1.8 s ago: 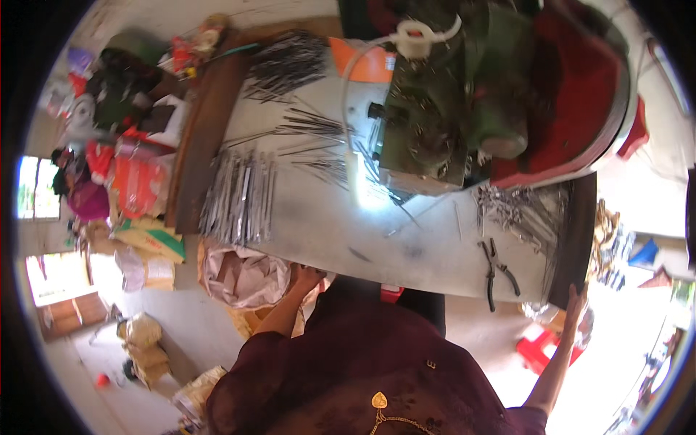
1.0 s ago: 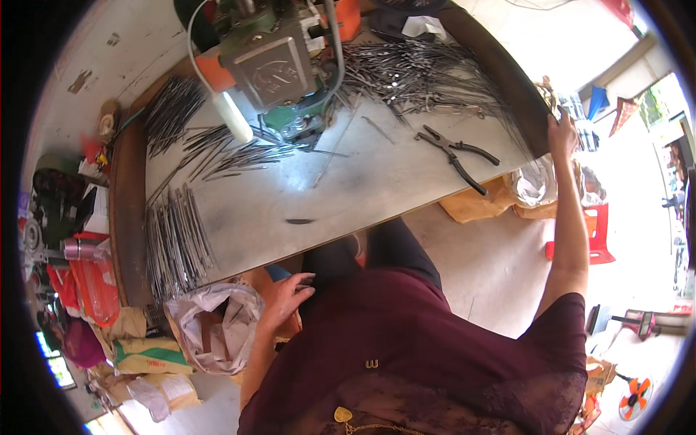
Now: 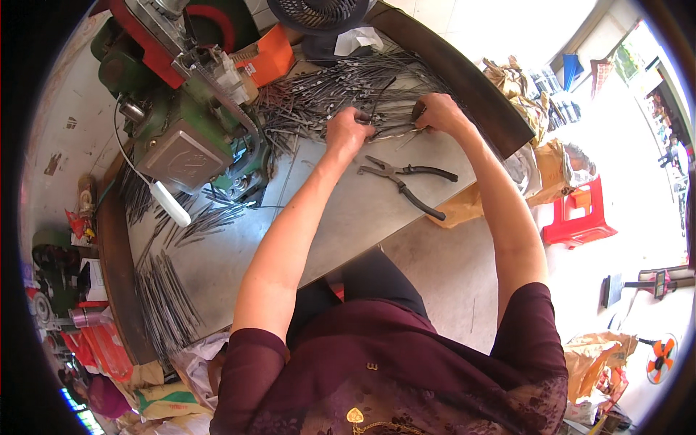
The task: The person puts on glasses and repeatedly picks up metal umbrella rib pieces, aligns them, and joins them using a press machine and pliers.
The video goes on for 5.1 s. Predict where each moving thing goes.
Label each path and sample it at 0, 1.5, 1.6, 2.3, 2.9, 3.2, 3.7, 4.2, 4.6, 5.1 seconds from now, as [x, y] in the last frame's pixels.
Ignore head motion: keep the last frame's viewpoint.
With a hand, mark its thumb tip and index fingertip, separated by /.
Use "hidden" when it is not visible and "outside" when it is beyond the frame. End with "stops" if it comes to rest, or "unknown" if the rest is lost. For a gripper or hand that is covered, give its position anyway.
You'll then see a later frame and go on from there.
metal-framed eyeglasses: [391, 128] outside outside hidden hidden hidden hidden hidden hidden hidden
left hand: [371, 127]/[366, 123] outside outside outside [274, 344]/[271, 338] [270, 332]/[268, 326] [273, 310]/[273, 304] [288, 346]/[288, 341] [290, 345]/[289, 341] [283, 343]/[283, 336]
right hand: [418, 125]/[419, 115] outside unknown

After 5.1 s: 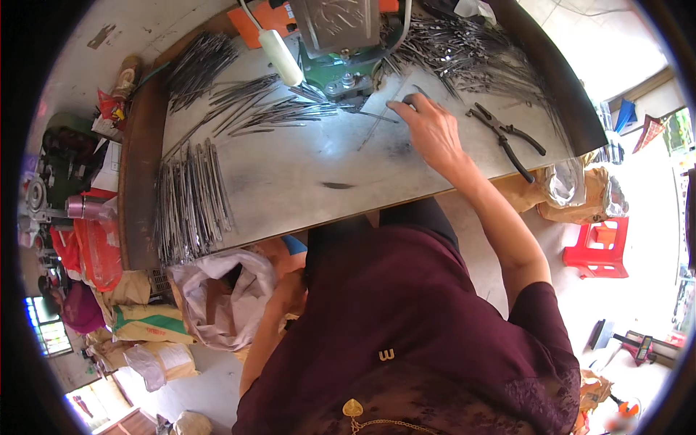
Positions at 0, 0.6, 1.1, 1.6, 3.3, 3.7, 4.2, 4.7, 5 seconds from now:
short dark metal rib piece: [376, 116] [376, 116] [367, 117] [311, 109] [335, 88] [334, 87] [344, 86] [346, 98] [341, 105]
short silver metal rib piece: [423, 92] [423, 92] [424, 96] [383, 108] [349, 83] [348, 83] [346, 83] [350, 97] [343, 108]
left hand: [309, 280]/[310, 273] [310, 172]/[320, 160] [356, 122]/[355, 119] [310, 111]/[314, 103] [332, 91]/[335, 83] [333, 92]/[336, 82] [334, 92]/[337, 79] [324, 94]/[326, 89] [321, 99]/[319, 96]
right hand: [411, 120]/[395, 108] [479, 86]/[467, 75] [428, 100]/[434, 96] [386, 103]/[384, 102] [351, 90]/[352, 90] [351, 90]/[351, 90] [350, 89]/[352, 94] [358, 100]/[360, 102] [382, 23]/[389, 1]

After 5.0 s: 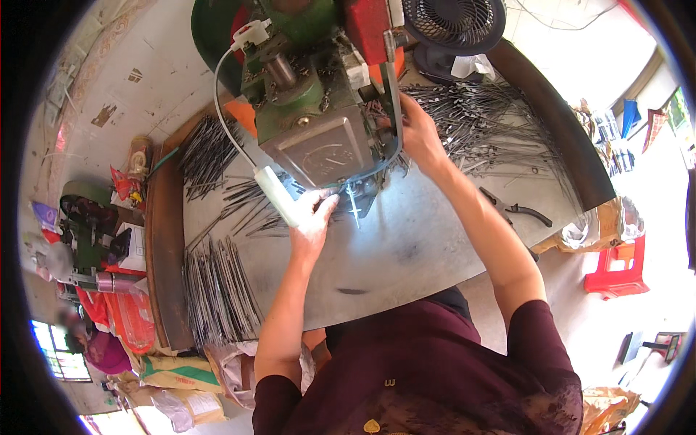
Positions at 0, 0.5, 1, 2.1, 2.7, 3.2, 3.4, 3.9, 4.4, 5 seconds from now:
short dark metal rib piece: [353, 204] [356, 200] [379, 217] [423, 229] [364, 202] stops
short silver metal rib piece: [356, 211] [358, 207] [383, 218] [426, 224] [371, 195] stops
long dark metal rib piece: hidden hidden hidden [259, 187] [337, 247] [338, 244] stops
left hand: [334, 201]/[332, 195] [336, 193]/[333, 189] [372, 228]/[375, 217] [272, 181]/[273, 174] [342, 188]/[341, 184] [348, 187]/[345, 183] stops
right hand: [384, 115]/[389, 85] [383, 83]/[377, 72] [392, 236]/[389, 213] [415, 230]/[418, 228] [360, 196]/[360, 198] stops

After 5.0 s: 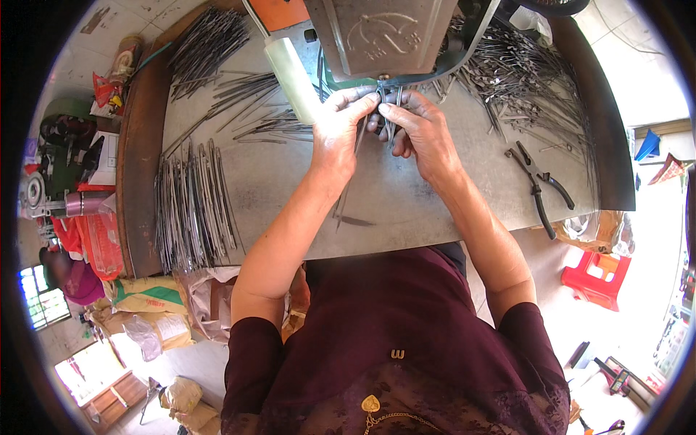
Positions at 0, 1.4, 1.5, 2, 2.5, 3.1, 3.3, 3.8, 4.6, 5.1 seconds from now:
short dark metal rib piece: [388, 120] [385, 125] [385, 128] [376, 133] [387, 125] [409, 95] [406, 94] [409, 93] [330, 127] [336, 134]
short silver metal rib piece: [397, 113] [397, 112] [399, 111] [389, 119] [394, 121] [423, 96] [419, 99] [420, 97] hidden hidden
long dark metal rib piece: [352, 163] [381, 162] [387, 164] [358, 172] [377, 176] [353, 100] [353, 98] [356, 94] [339, 169] [342, 174]
left hand: [375, 97]/[374, 91] [374, 100]/[372, 94] [374, 98]/[372, 93] [363, 112]/[361, 106] [374, 171]/[377, 149] [338, 101]/[333, 98] [342, 96]/[334, 97] [348, 91]/[338, 88] [319, 95]/[317, 97] [326, 110]/[330, 108]
right hand: [387, 106]/[383, 110] [387, 120]/[387, 119] [389, 117]/[388, 119] [386, 113]/[383, 119] [386, 144]/[391, 132] [428, 92]/[419, 91] [428, 97]/[419, 94] [436, 84]/[422, 85] [530, 116]/[527, 107] [531, 108]/[531, 102]

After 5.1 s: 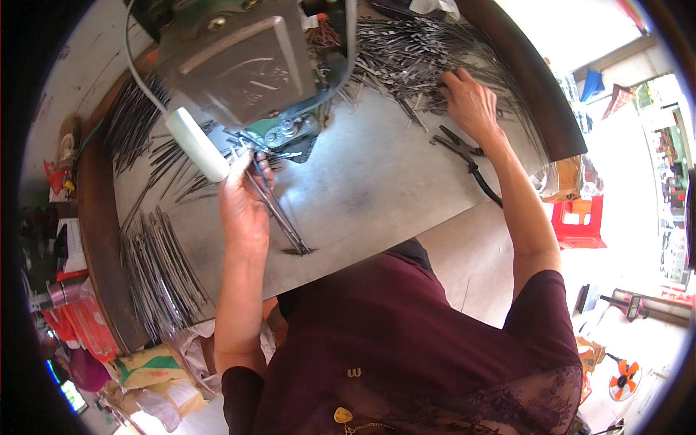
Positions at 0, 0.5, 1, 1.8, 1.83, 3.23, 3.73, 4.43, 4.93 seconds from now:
short dark metal rib piece: [261, 174] [281, 163] [278, 161] [275, 162] [274, 162] [292, 167] [291, 166] [297, 167] [300, 171]
long dark metal rib piece: [276, 210] [288, 200] [288, 200] [277, 197] [279, 198] [320, 185] [321, 184] [326, 187] [327, 184]
thin wire umbrella rib: [449, 91] [338, 183] [337, 191] [352, 180] [350, 181] [343, 189] [345, 189] [365, 174] [351, 187]
left hand: [246, 154]/[250, 151] [282, 133]/[283, 126] [284, 131]/[283, 125] [287, 127]/[286, 127] [286, 132]/[285, 132] [292, 134]/[282, 133] [292, 135]/[283, 134] [292, 131]/[286, 133] [293, 134]/[287, 139]
right hand: [449, 89]/[448, 82] [306, 132]/[307, 140] [302, 129]/[300, 136] [300, 128]/[305, 135] [301, 132]/[306, 138] [309, 136]/[303, 139] [308, 135]/[303, 138] [307, 128]/[304, 133] [306, 134]/[301, 139]

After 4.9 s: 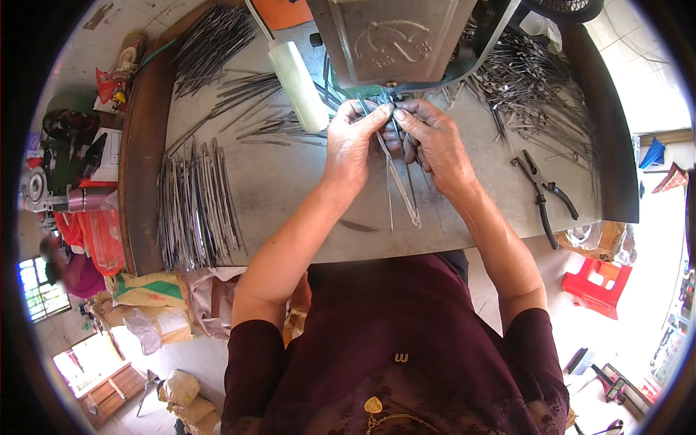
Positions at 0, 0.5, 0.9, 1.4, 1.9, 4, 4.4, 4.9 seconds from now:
long dark metal rib piece: [407, 170] [388, 176] [216, 196] hidden hidden hidden hidden hidden
thin wire umbrella rib: [430, 179] [408, 184] hidden hidden hidden hidden hidden hidden
short dark metal rib piece: hidden hidden hidden [292, 135] [362, 106] hidden [383, 103] [389, 137]
short silver metal rib piece: hidden hidden hidden [484, 124] [408, 183] [394, 113] [390, 112] [405, 126]
left hand: [387, 109]/[378, 112] [379, 108]/[372, 106] [228, 151]/[219, 134] [287, 143]/[285, 132] [361, 108]/[362, 96] unknown
right hand: [400, 113]/[393, 116] [393, 117]/[387, 115] [447, 92]/[462, 82] [492, 135]/[498, 128] [416, 180]/[416, 177] [396, 130]/[397, 123] [395, 124]/[395, 120] [409, 140]/[408, 129]

